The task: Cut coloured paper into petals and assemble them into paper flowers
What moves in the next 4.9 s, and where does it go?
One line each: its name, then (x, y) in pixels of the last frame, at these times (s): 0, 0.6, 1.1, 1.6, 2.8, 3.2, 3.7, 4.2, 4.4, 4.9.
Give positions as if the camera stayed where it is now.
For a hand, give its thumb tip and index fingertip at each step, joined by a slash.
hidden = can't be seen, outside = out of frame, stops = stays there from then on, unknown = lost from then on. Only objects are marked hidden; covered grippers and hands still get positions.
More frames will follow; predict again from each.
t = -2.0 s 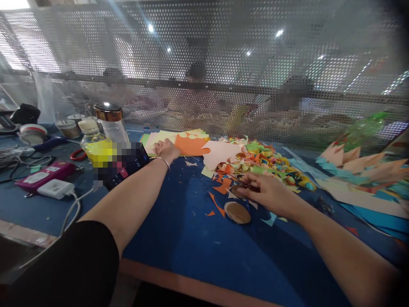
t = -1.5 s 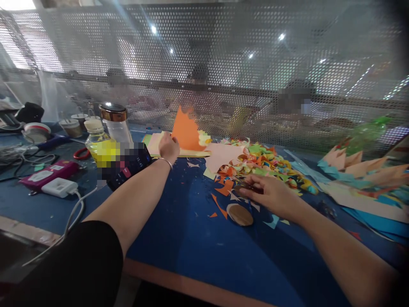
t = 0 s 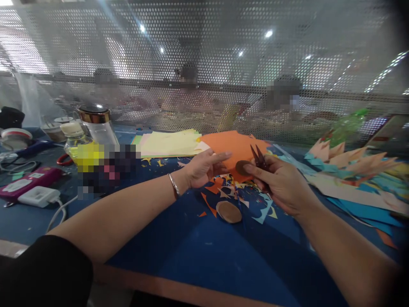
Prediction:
orange paper sheet: (234, 148) (230, 152) (229, 151) (231, 150) (229, 164) (230, 169) (230, 165) (228, 161) (229, 161) (232, 161)
small dark scissors: (261, 161) (254, 169) (249, 170) (248, 171) (255, 165) (248, 171) (244, 173) (252, 165) (258, 164) (259, 164)
small round brown template: (243, 167) (237, 168) (235, 167) (233, 167) (242, 168) (235, 173) (232, 175) (235, 174) (236, 173) (236, 168)
left hand: (236, 152)/(229, 157) (242, 165)/(238, 167) (240, 161)/(236, 168) (236, 161)/(236, 168) (231, 160)/(233, 170) (235, 165)/(238, 179) (235, 173)/(238, 182) (240, 173)/(242, 180) (240, 171)/(243, 175) (245, 171)/(242, 174)
right hand: (242, 164)/(254, 171) (236, 169)/(246, 169) (234, 170)/(243, 167) (232, 173)/(242, 166) (241, 169)/(244, 166) (234, 177)/(235, 172) (232, 181)/(232, 174) (240, 170)/(243, 170) (244, 166)/(250, 170) (245, 164)/(250, 169)

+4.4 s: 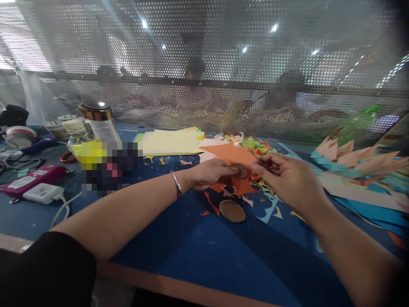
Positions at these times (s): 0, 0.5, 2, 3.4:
orange paper sheet: (233, 159) (235, 159) (233, 155) (243, 148)
small dark scissors: (263, 162) (263, 163) (252, 171) (264, 158)
small round brown template: (239, 171) (240, 167) (235, 168) (241, 158)
left hand: (243, 170)/(247, 174) (249, 169)/(246, 173) (238, 161)/(245, 169) (245, 155)/(249, 159)
right hand: (247, 164)/(254, 169) (249, 163)/(254, 167) (238, 174)/(243, 165) (248, 160)/(253, 167)

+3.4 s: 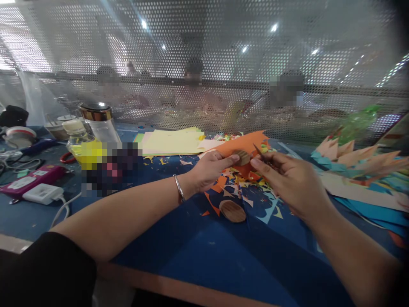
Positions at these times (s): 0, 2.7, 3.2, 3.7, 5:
orange paper sheet: (243, 148) (238, 160) (238, 160) (239, 162) (239, 155)
small dark scissors: (264, 158) (248, 177) (248, 178) (247, 179) (247, 174)
small round brown template: (241, 158) (233, 170) (233, 171) (234, 174) (237, 167)
left hand: (245, 155)/(249, 158) (238, 173)/(233, 171) (236, 170)/(231, 172) (237, 174)/(232, 174) (239, 167)/(239, 167)
right hand: (249, 160)/(253, 167) (236, 179)/(249, 194) (235, 179)/(249, 192) (234, 182)/(248, 195) (236, 176)/(244, 188)

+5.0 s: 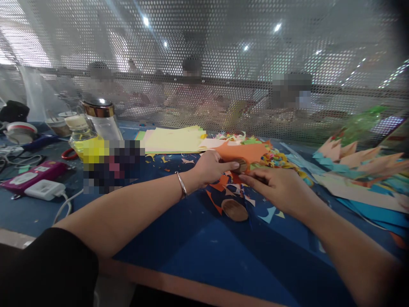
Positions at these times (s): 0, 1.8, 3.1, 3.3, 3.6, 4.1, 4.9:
orange paper sheet: (242, 154) (231, 143) (232, 142) (232, 141) (234, 140) (232, 141) (230, 139)
small dark scissors: (249, 173) (248, 162) (252, 157) stops
small round brown template: (239, 166) (235, 156) (240, 156) (241, 155) (242, 155) (239, 154) (241, 151)
left hand: (242, 166)/(242, 166) (240, 154)/(237, 154) (246, 154)/(245, 155) (248, 152)/(247, 153) (248, 152)/(248, 151) (245, 152)/(245, 152) (249, 148)/(247, 147)
right hand: (239, 175)/(246, 187) (247, 160)/(247, 178) (253, 151)/(247, 175) (254, 151)/(249, 176) (253, 152)/(249, 176) (253, 153)/(248, 176) (253, 151)/(246, 173)

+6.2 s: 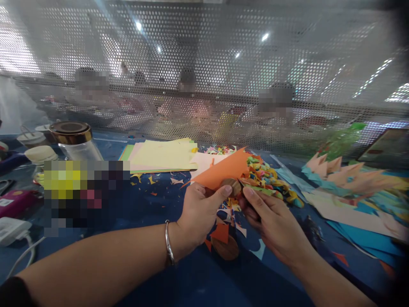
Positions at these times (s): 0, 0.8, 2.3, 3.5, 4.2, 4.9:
orange paper sheet: (223, 170) (225, 171) (228, 173) (230, 172) (233, 176) (230, 174)
small dark scissors: (242, 187) (241, 189) (238, 192) (237, 192) (237, 194) (241, 193)
small round brown template: (231, 187) (229, 189) (225, 188) (223, 188) (227, 193) (224, 194)
left hand: (240, 186)/(238, 182) (238, 186)/(228, 174) (234, 187)/(215, 170) (227, 191)/(217, 171) (232, 200)/(221, 175) (230, 202)/(222, 178)
right hand: (244, 189)/(243, 209) (242, 188)/(246, 211) (239, 190)/(250, 215) (238, 190)/(242, 214) (238, 193)/(249, 216) (231, 199)/(241, 213)

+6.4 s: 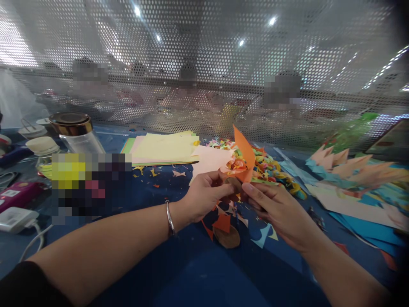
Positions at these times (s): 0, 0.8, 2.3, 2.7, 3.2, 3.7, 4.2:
orange paper sheet: (243, 157) (274, 161) (294, 188) (298, 190) (298, 191) (299, 195) (301, 196)
left hand: (243, 188)/(232, 189) (242, 188)/(238, 191) (237, 189)/(236, 191) (238, 194)/(237, 196) (237, 195)/(235, 196) (238, 198)/(236, 201) (235, 196)/(232, 199)
right hand: (242, 184)/(255, 205) (244, 185)/(248, 204) (243, 186)/(246, 203) (242, 186)/(250, 206) (241, 188)/(247, 204) (241, 189)/(244, 205) (240, 189)/(243, 205)

